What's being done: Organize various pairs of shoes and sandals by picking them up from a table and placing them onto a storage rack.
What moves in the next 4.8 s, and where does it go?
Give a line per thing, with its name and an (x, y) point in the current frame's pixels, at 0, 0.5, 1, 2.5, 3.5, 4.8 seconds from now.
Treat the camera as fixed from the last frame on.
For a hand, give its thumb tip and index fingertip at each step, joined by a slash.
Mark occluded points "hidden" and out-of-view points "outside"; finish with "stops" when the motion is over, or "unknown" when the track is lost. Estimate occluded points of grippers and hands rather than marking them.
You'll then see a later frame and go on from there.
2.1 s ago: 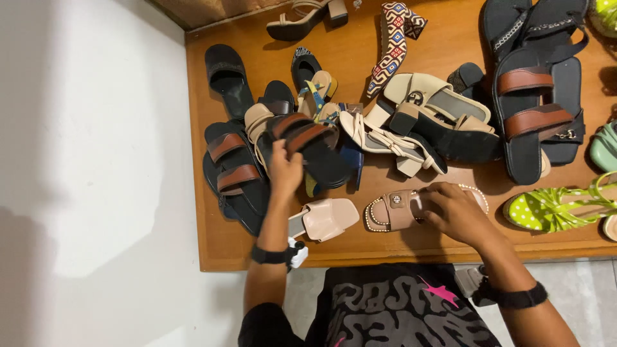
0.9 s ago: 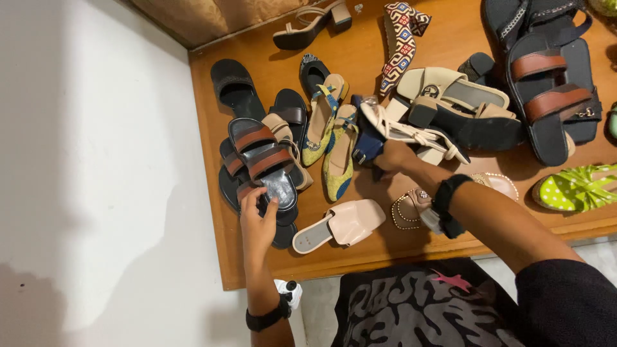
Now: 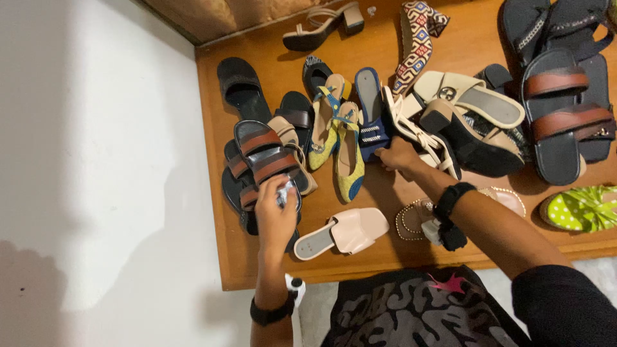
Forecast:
black slide with two brown straps: (266, 166) (222, 168) stops
navy blue slide sandal: (371, 116) (344, 127) (344, 127) (319, 148) (312, 151) (312, 151)
yellow and blue slingback flat: (349, 152) (323, 147) (315, 155) (282, 185) stops
cream strappy block-heel sandal: (420, 135) (388, 121) (394, 138) (363, 158) stops
cream slide with round metal emblem: (468, 97) (468, 97) (468, 97) (427, 87) outside (537, 113)
left hand: (293, 189)/(287, 179) (347, 176)/(311, 151) (325, 188)/(296, 158) (343, 174)/(327, 157) (353, 159)/(355, 124) (333, 203)/(340, 195)
right hand: (377, 152)/(390, 156) (386, 156)/(392, 136) (380, 163)/(387, 152) (396, 113)/(396, 119) (432, 201)/(432, 151) (507, 127)/(512, 133)

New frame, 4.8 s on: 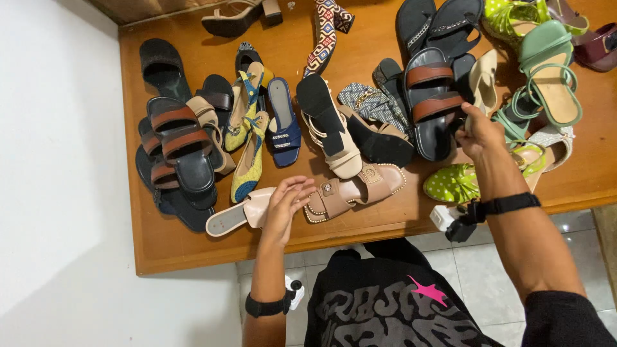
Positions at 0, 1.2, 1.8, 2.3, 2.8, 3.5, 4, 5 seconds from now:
cream slide with round metal emblem: (483, 87) (471, 109) stops
tan block-heel mule with black sole: (377, 138) (364, 135) (363, 79) (356, 83) (343, 87) stops
studded blush-brown sandal: (355, 192) (350, 194) (357, 200) (355, 201) (358, 201) (355, 202) (364, 197) (290, 209)
left hand: (296, 187)/(304, 178) (331, 209)/(328, 200) (332, 210)/(329, 202) (340, 227)/(325, 194) (336, 236)/(323, 198) (336, 229)/(333, 192) (347, 220)/(339, 193) (475, 165)/(471, 156)
right hand: (463, 106)/(468, 111) (380, 155)/(384, 139) (395, 108)/(387, 90) (364, 126)/(358, 98) (379, 173)/(373, 158) (386, 210)/(371, 174) (427, 201)/(421, 177) outside/(614, 199)

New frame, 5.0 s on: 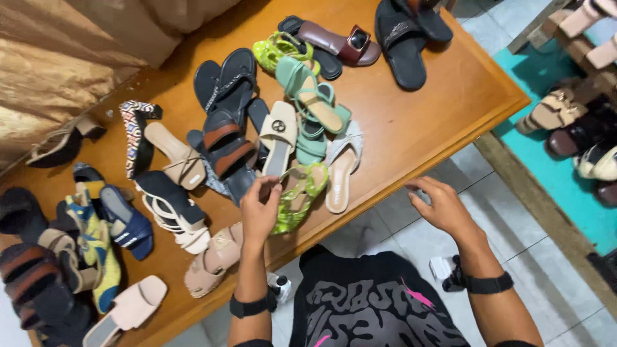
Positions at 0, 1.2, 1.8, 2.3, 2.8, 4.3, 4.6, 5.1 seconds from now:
black flip-flop with patterned strap: (208, 87) (208, 87) (208, 87) (208, 87) (208, 87) (219, 45) (194, 26) (233, 83)
black flip-flop with patterned strap: (234, 83) (234, 83) (234, 83) (234, 83) (234, 83) (235, 16) outside (255, 65)
left hand: (278, 185)/(276, 178) (279, 100)/(278, 98) (314, 123)/(307, 120) (297, 121)/(291, 118) (240, 99)/(239, 96) (231, 66)/(223, 68) (206, 46)/(197, 50) (249, 85)/(237, 74)
right hand: (410, 195)/(407, 183) (388, 96)/(385, 90) (382, 84)/(377, 78) (357, 74)/(350, 69) (288, 50)/(284, 51) (258, 26)/(255, 21) outside (279, 51)/(275, 44)

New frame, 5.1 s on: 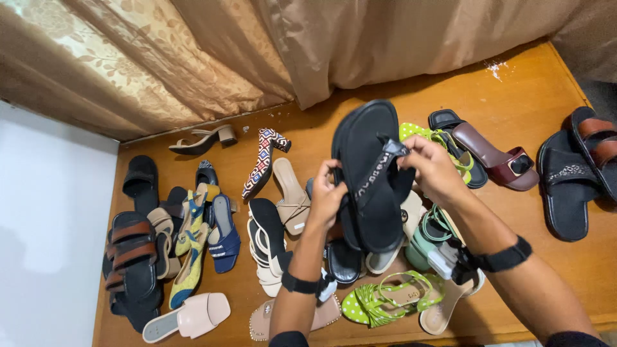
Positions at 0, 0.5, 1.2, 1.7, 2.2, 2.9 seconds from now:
black flip-flop with patterned strap: (344, 188) (362, 242) (382, 211) (424, 271) outside outside
black flip-flop with patterned strap: (374, 175) (401, 238) (424, 187) (438, 239) outside outside
left hand: (352, 181)/(343, 165) (375, 218)/(370, 202) (378, 204)/(376, 179) (375, 210)/(396, 200) outside outside
right hand: (402, 163)/(400, 153) (417, 170)/(424, 155) (479, 242)/(468, 216) (455, 288)/(450, 275) outside outside

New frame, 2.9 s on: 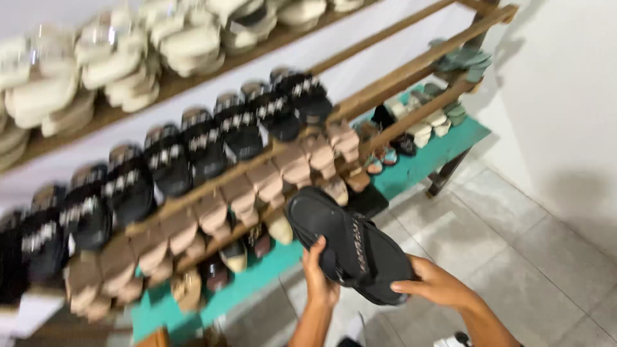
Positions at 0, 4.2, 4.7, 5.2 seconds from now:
black flip-flop with patterned strap: (342, 265) outside hidden hidden
black flip-flop with patterned strap: (351, 245) outside outside outside
left hand: (321, 239)/(320, 226) outside outside outside

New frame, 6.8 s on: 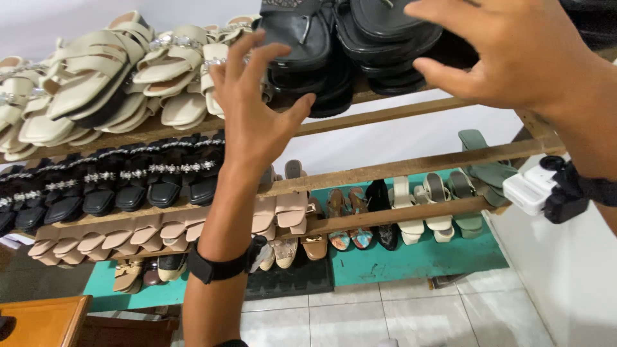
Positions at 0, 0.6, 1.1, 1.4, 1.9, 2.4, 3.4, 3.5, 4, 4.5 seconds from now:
left hand: (308, 102)/(287, 59) (287, 150)/(273, 127) outside outside outside outside outside outside outside outside

